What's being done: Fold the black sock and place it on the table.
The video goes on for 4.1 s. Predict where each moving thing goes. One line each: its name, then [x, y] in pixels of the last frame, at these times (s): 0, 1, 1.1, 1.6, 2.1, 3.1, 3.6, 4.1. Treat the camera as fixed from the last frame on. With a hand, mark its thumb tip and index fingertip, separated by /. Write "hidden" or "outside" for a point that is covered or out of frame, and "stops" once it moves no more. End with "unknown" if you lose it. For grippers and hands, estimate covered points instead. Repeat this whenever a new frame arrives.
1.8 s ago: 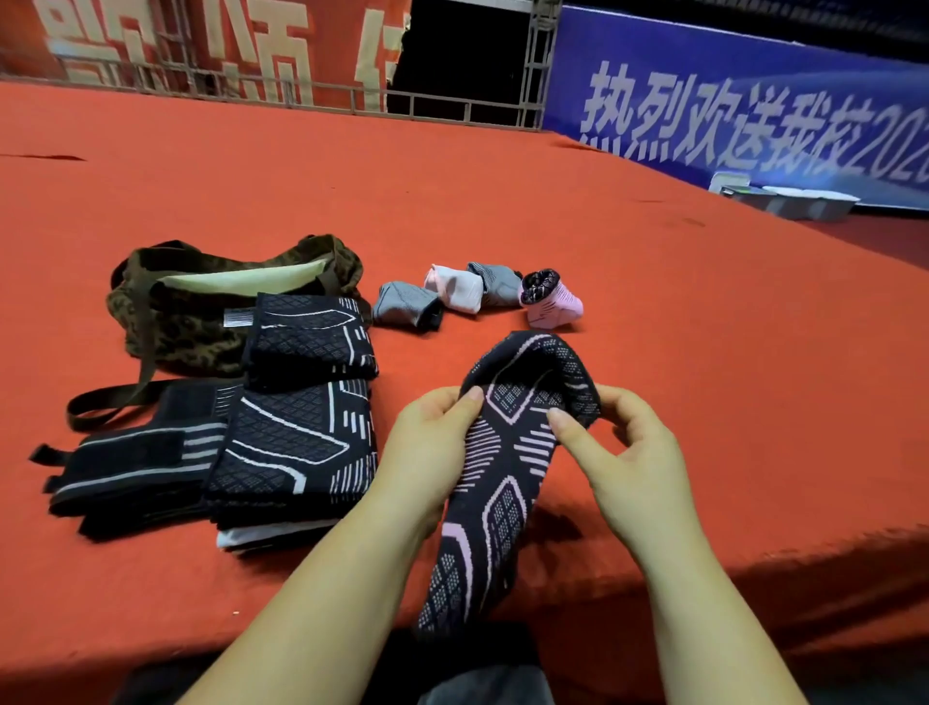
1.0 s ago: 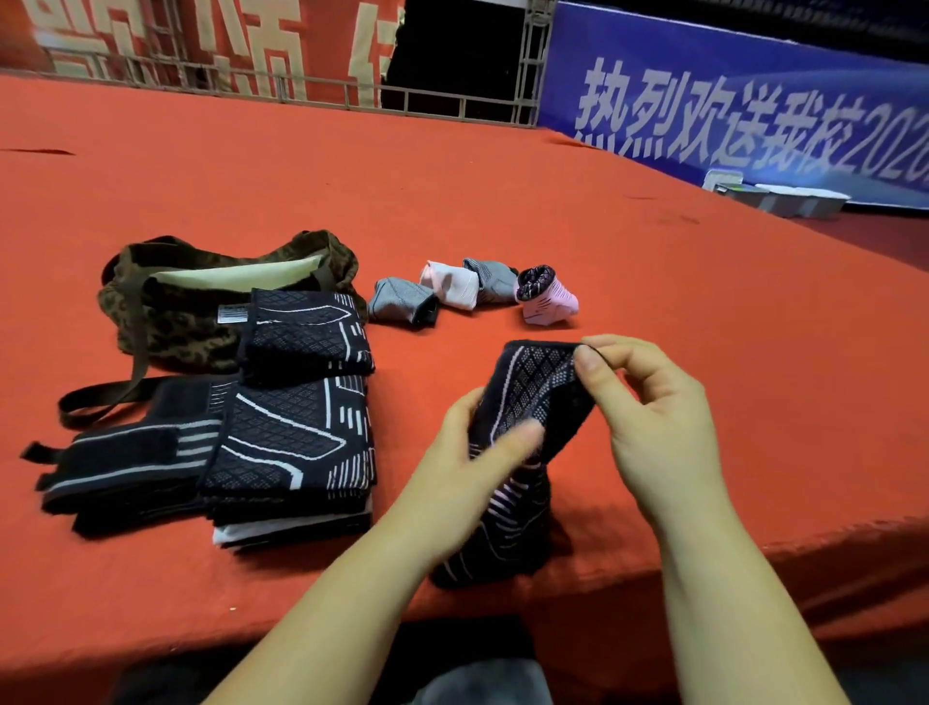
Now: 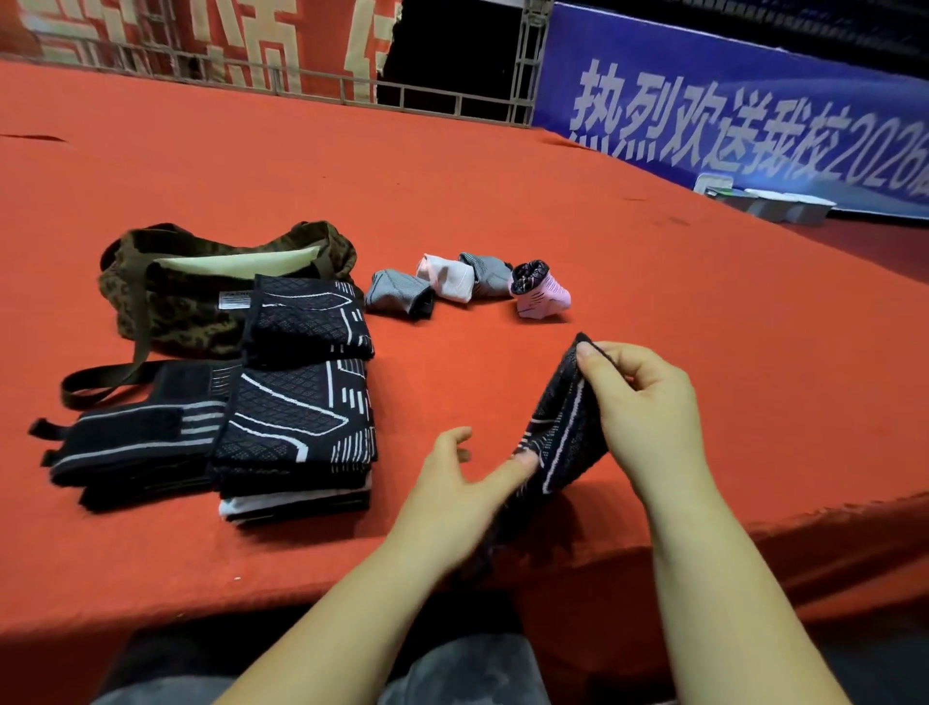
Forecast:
black knit sock with pink lines: [540, 454] [552, 476] [534, 476] [520, 479] [518, 482] [511, 462] [540, 478] [523, 479]
left hand: [544, 457]/[477, 426] [438, 432]/[445, 432] [436, 428]/[439, 421] [495, 479]/[475, 435] [451, 483]/[429, 437] [503, 477]/[479, 422] [543, 506]/[516, 439] [539, 503]/[506, 442]
right hand: [577, 347]/[572, 365] [660, 406]/[661, 421] [621, 419]/[625, 413] [511, 472]/[501, 432] [503, 487]/[524, 441] [537, 459]/[549, 417] [579, 495]/[588, 450] [536, 470]/[530, 431]

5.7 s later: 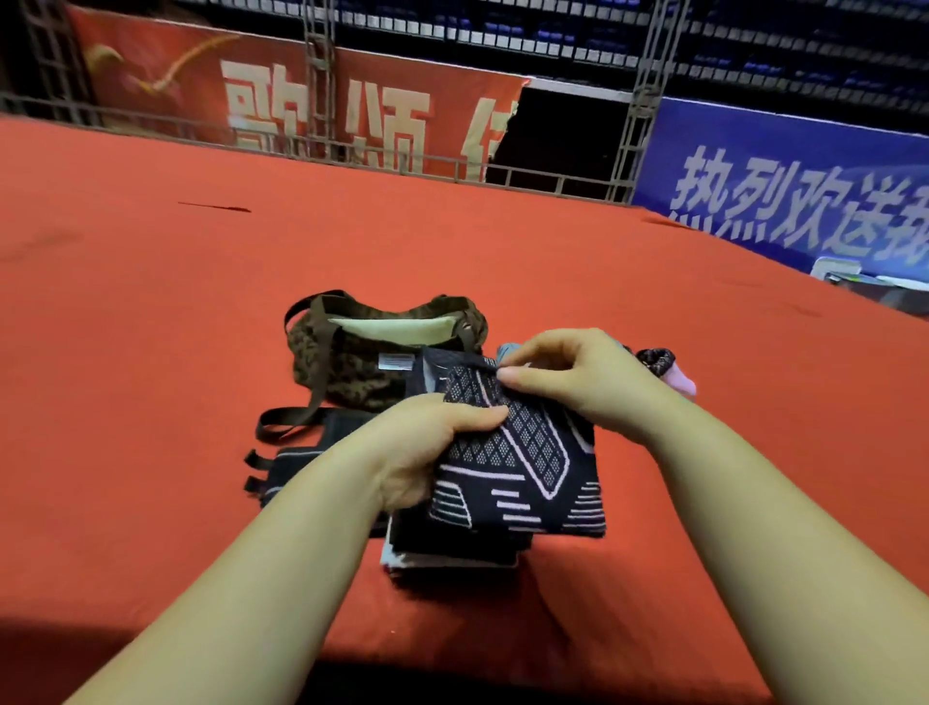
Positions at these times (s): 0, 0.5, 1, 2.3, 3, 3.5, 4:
black knit sock with pink lines: [518, 454] [440, 371] [483, 471] [465, 494] [400, 475] stops
black knit sock with pink lining: [666, 372] [666, 372] [666, 372] [666, 372] [666, 372] [666, 372] [649, 380]
left hand: [510, 422]/[526, 420] [408, 361]/[427, 356] [441, 404]/[430, 448] [449, 489]/[450, 436] [646, 555]/[620, 510] [656, 439]/[636, 401] [641, 395]/[634, 386]
right hand: [494, 376]/[498, 373] [437, 378]/[427, 382] [500, 429]/[508, 454] [454, 498]/[455, 447] [673, 547]/[696, 507] [663, 454]/[689, 433] [651, 425]/[657, 410]

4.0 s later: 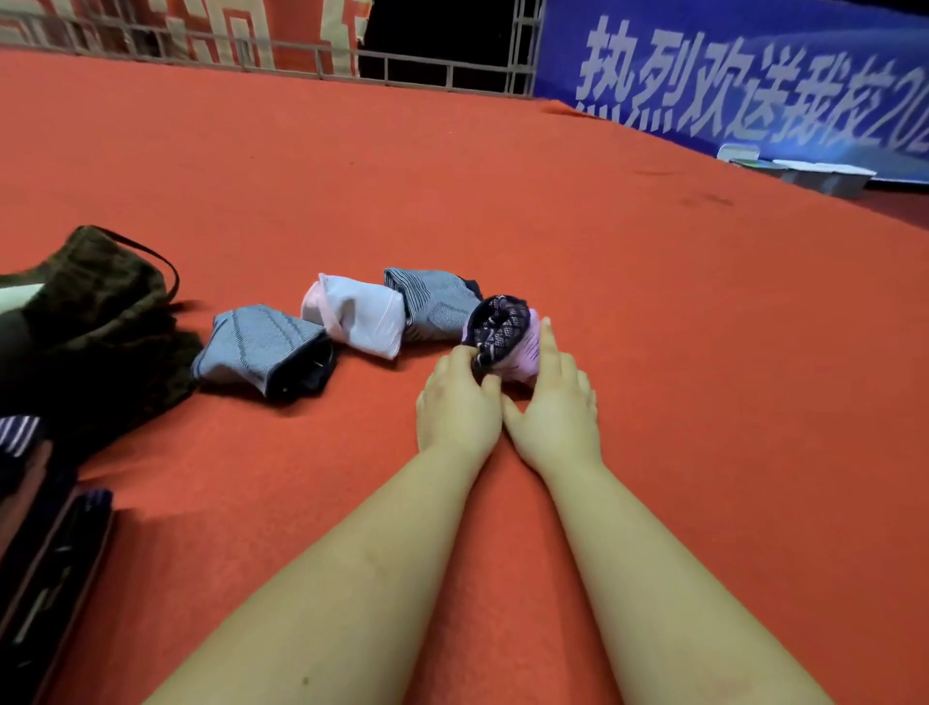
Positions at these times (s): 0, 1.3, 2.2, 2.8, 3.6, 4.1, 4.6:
black knit sock with pink lining: [504, 340] outside hidden outside hidden hidden hidden
left hand: [486, 372]/[477, 355] outside unknown
right hand: [515, 412]/[526, 383] outside outside outside unknown

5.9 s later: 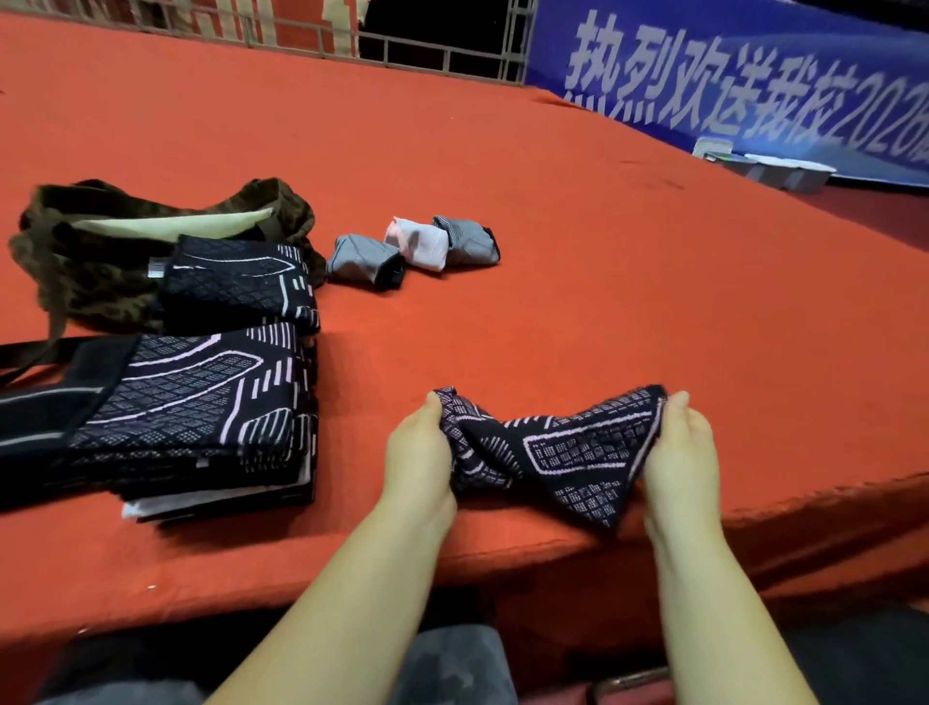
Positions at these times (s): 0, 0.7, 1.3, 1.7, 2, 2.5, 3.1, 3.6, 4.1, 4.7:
black knit sock with pink lining: [544, 451] [528, 444] [548, 433] [493, 441] [492, 447] [514, 460] [532, 514] [512, 523] [511, 612] [468, 557]
left hand: [445, 390]/[463, 396] [476, 457]/[463, 460] [389, 355]/[397, 339] [427, 426]/[385, 390] [406, 426]/[410, 430] [445, 410]/[431, 382] [452, 416]/[470, 433] [469, 425]/[470, 415] [458, 455]/[489, 453] [364, 434]/[394, 422]
right hand: [671, 378]/[634, 398] [573, 476]/[591, 487] [692, 394]/[701, 411] [569, 457]/[594, 424] [464, 510]/[482, 447] [544, 405]/[543, 415] [526, 444]/[522, 432] [519, 458]/[512, 448] [607, 444]/[569, 420] [504, 598]/[516, 554]

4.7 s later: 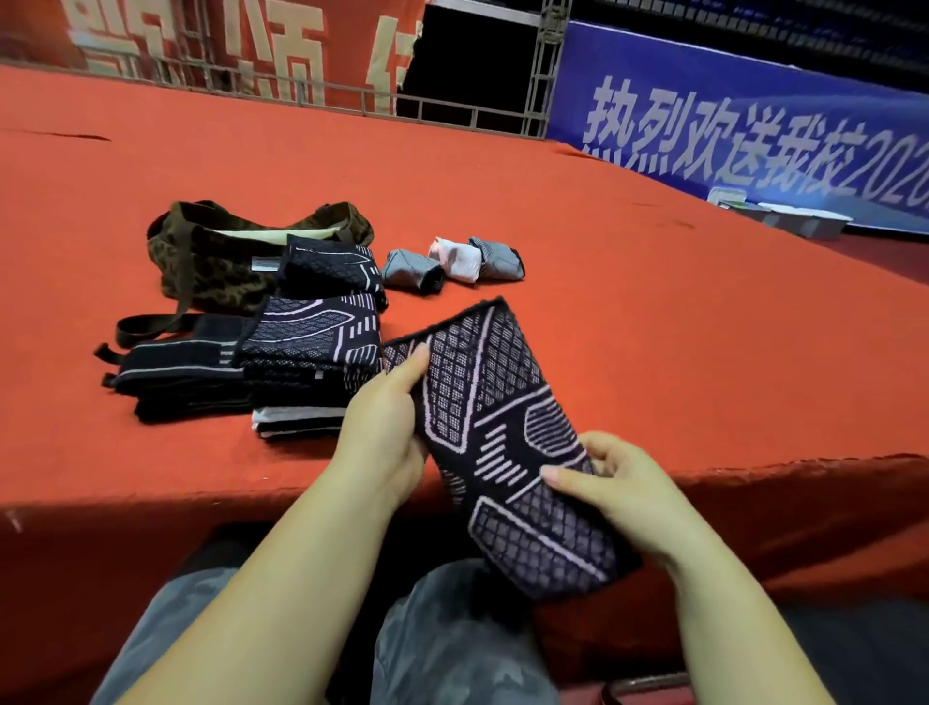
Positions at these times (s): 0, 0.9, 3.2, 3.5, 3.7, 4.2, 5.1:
black knit sock with pink lining: [508, 448] [533, 415] [513, 387] [515, 383] [529, 393] [532, 408] [542, 358]
left hand: [438, 351]/[458, 346] [467, 385]/[459, 400] [461, 365]/[458, 342] [497, 378]/[494, 342] [524, 392]/[515, 352] [539, 414]/[529, 375] [490, 364]/[507, 271]
right hand: [534, 482]/[543, 459] [610, 393]/[618, 407] unknown

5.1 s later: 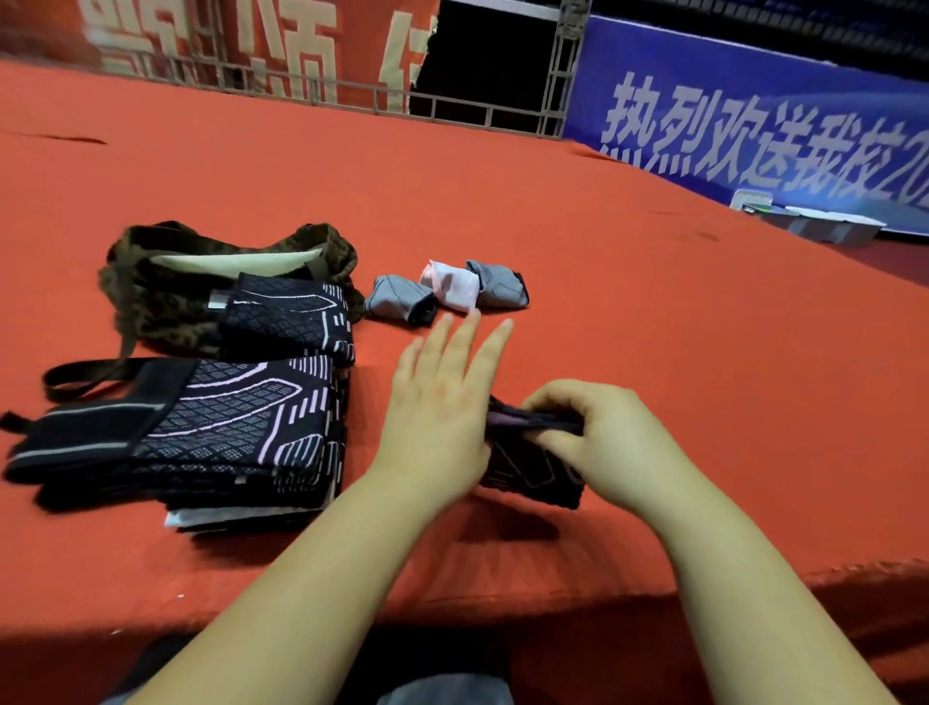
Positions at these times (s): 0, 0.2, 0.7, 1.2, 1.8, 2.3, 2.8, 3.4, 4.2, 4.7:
black knit sock with pink lining: [531, 454] [507, 453] [406, 335] [277, 392] [278, 415] [257, 416] [255, 427] [268, 438] [233, 373] hidden
left hand: [469, 449]/[492, 334] [509, 415]/[496, 389] [362, 290]/[372, 321] [189, 317]/[191, 386] [218, 355]/[171, 395] [203, 339]/[165, 357] [226, 418]/[241, 352] [238, 415]/[247, 336] [477, 354]/[468, 321] [458, 316]/[451, 288]
right hand: [529, 435]/[511, 420] [511, 414]/[490, 397] [418, 335]/[403, 339] [291, 341]/[322, 372] [292, 373]/[336, 385] [224, 416]/[243, 357] [204, 427]/[240, 363] [248, 403]/[277, 337] [482, 387]/[499, 339] [504, 340]/[514, 308]

